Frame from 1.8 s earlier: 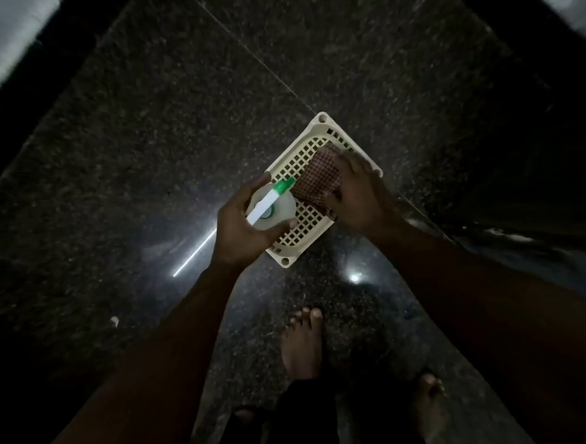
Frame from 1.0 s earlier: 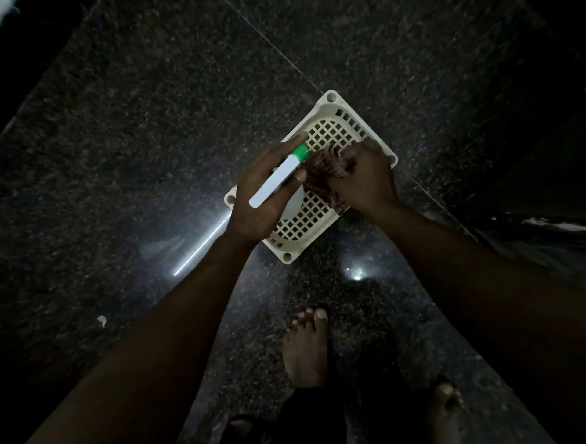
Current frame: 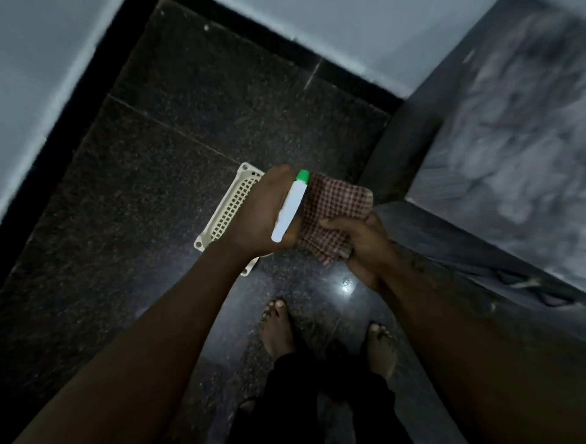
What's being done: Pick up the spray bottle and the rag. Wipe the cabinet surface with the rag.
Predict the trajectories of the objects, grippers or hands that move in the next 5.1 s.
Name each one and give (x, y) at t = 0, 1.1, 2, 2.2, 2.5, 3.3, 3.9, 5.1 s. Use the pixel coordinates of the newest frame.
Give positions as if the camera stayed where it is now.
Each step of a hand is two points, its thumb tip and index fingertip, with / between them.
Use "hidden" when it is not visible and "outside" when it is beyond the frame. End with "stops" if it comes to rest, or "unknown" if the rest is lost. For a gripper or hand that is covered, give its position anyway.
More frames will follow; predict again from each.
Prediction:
white spray bottle with green nozzle: (289, 209) (560, 91) (542, 74) (536, 73) (536, 62) (518, 50) (506, 46) (452, 150)
red checkered rag: (334, 213) outside outside outside outside (565, 21) (565, 20) (567, 49)
left hand: (299, 208)/(300, 186) (520, 113)/(531, 84) (514, 103)/(521, 62) (511, 103)/(511, 65) (512, 96)/(516, 53) (506, 66)/(494, 49) (492, 59)/(481, 49) (426, 174)/(435, 138)
right hand: (323, 225)/(320, 206) outside outside outside outside (515, 56)/(533, 10) (518, 55)/(531, 15) (523, 85)/(527, 49)

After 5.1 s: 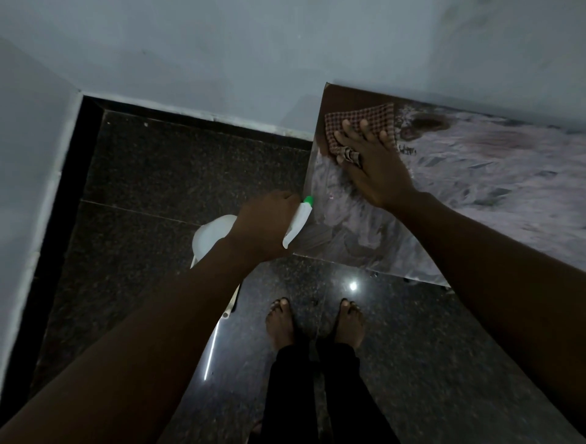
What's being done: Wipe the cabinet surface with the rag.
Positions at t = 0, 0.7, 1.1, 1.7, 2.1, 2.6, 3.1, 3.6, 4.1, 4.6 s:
white spray bottle with green nozzle: (299, 222) (297, 230) (293, 234) (288, 241) (287, 246) (279, 264) (278, 274) (273, 275) (292, 258) (327, 244)
red checkered rag: (359, 131) (357, 131) (339, 169) (339, 173) (338, 200) (355, 187) (347, 200) (350, 218) (382, 221) (394, 230)
left hand: (290, 239)/(289, 213) (297, 241)/(293, 216) (287, 247)/(286, 222) (284, 256)/(282, 228) (281, 259)/(281, 234) (269, 275)/(272, 250) (264, 287)/(272, 263) (260, 289)/(270, 259) (275, 272)/(282, 250) (315, 258)/(322, 232)
right hand: (343, 158)/(340, 132) (339, 153)/(336, 131) (325, 199)/(317, 170) (328, 207)/(320, 178) (331, 236)/(319, 207) (340, 210)/(337, 187) (327, 227)/(326, 200) (330, 243)/(332, 215) (360, 243)/(364, 216) (372, 254)/(374, 225)

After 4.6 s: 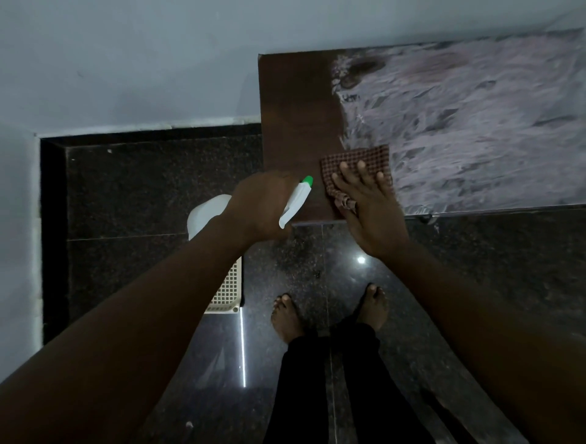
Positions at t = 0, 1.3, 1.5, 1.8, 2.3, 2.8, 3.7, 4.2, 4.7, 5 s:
white spray bottle with green nozzle: (296, 201) (317, 172) (316, 171) (315, 160) (320, 141) (323, 126) (330, 103) (349, 93) (381, 88) (381, 97)
red checkered rag: (357, 174) (367, 170) (372, 136) (370, 146) (374, 111) (367, 127) (386, 54) (395, 81) (397, 114) (404, 97)
left hand: (288, 218)/(288, 192) (308, 186)/(306, 166) (306, 186)/(302, 167) (311, 177)/(306, 147) (316, 160)/(312, 127) (319, 140)/(314, 113) (327, 128)/(321, 99) (344, 117)/(341, 85) (377, 102)/(369, 87) (376, 113)/(371, 89)
right hand: (342, 202)/(339, 175) (359, 207)/(349, 176) (361, 165)/(355, 137) (358, 179)/(350, 150) (357, 148)/(352, 118) (356, 162)/(346, 134) (370, 86)/(366, 57) (381, 110)/(376, 82) (377, 146)/(371, 119) (388, 128)/(380, 104)

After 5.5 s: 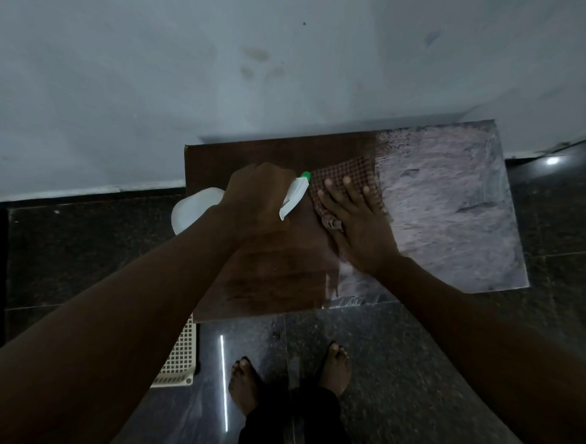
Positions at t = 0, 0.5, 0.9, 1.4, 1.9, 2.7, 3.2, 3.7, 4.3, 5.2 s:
white spray bottle with green nozzle: (294, 195) (308, 189) (326, 190) (351, 180) (363, 183) (365, 184) (381, 180) (398, 176) (421, 176) (441, 179)
red checkered rag: (346, 189) (365, 171) (381, 154) (389, 168) (389, 194) (415, 158) (430, 147) (447, 152) (454, 161) (466, 153)
left hand: (290, 218)/(287, 187) (301, 210)/(299, 183) (318, 205)/(317, 180) (338, 194)/(339, 170) (352, 193)/(355, 171) (352, 201)/(361, 168) unknown
right hand: (333, 219)/(326, 190) (351, 201)/(349, 172) (366, 181)/(364, 153) (371, 194)/(369, 167) (372, 228)/(369, 197) (396, 187)/(395, 158) (410, 175)/(409, 148) (427, 176)/(429, 149) (438, 191)/(435, 162) (455, 181)/(447, 153)

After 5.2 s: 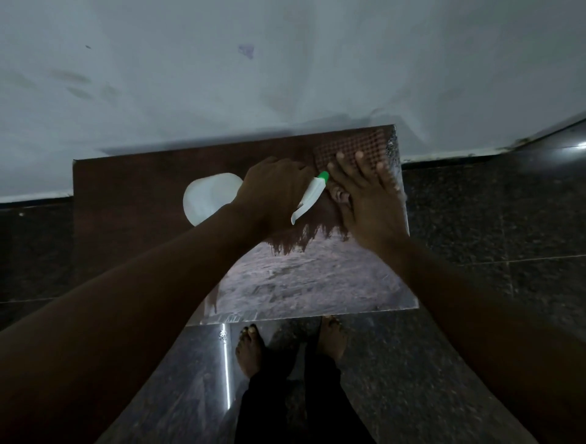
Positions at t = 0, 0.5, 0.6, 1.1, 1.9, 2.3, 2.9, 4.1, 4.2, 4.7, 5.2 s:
white spray bottle with green nozzle: (310, 196) (321, 193) (322, 193) (325, 196) (318, 233) (311, 263) (315, 293) (312, 319) (310, 321) (310, 338) (327, 348)
red checkered rag: (353, 164) (368, 188) (367, 171) (377, 193) (376, 186) (376, 221) (374, 191) (366, 240) (362, 269) (375, 278) (381, 278)
left hand: (298, 206)/(302, 186) (306, 207)/(312, 184) (308, 206)/(314, 184) (321, 206)/(321, 182) (302, 251)/(306, 225) (292, 287)/(300, 249) (299, 315)/(309, 277) (295, 335)/(304, 304) (295, 339)/(302, 306) (294, 348)/(299, 323) (315, 354)/(317, 332)
right hand: (342, 194)/(337, 164) (356, 226)/(348, 194) (357, 205)/(350, 174) (365, 231)/(358, 198) (365, 214)/(360, 185) (371, 253)/(360, 225) (365, 223)/(355, 197) (358, 271)/(347, 242) (358, 303)/(343, 272) (371, 312)/(357, 279) (375, 309)/(364, 278)

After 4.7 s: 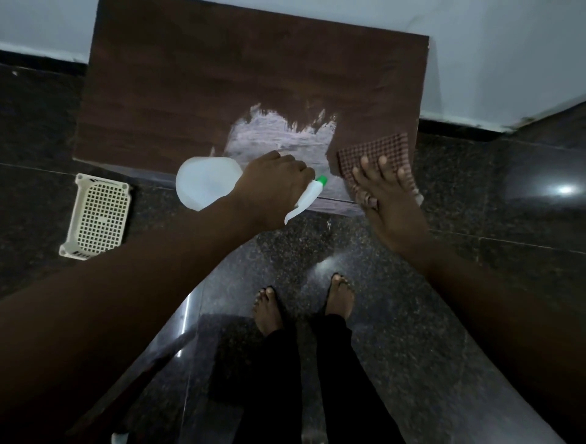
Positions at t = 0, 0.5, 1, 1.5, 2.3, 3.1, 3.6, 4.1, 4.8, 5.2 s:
white spray bottle with green nozzle: (307, 198) (319, 213) (305, 213) (281, 220) (266, 210) (239, 202) (232, 202) (221, 200) (203, 202) (195, 205)
red checkered rag: (376, 168) (382, 169) (377, 153) (359, 150) (306, 168) (299, 117) (283, 116) (277, 122) (280, 134) (273, 135)
left hand: (289, 204)/(300, 181) (307, 215)/(314, 197) (289, 221)/(298, 198) (280, 220)/(275, 203) (251, 219)/(257, 196) (222, 215)/(232, 188) (217, 216)/(225, 187) (201, 219)/(210, 187) (186, 218)/(190, 194) (185, 214)/(189, 193)
right hand: (364, 200)/(358, 169) (368, 199)/(366, 168) (361, 183)/(357, 153) (341, 179)/(338, 152) (307, 208)/(288, 179) (288, 149)/(279, 122) (274, 149)/(263, 123) (268, 155)/(259, 129) (271, 165)/(263, 137) (262, 167)/(253, 138)

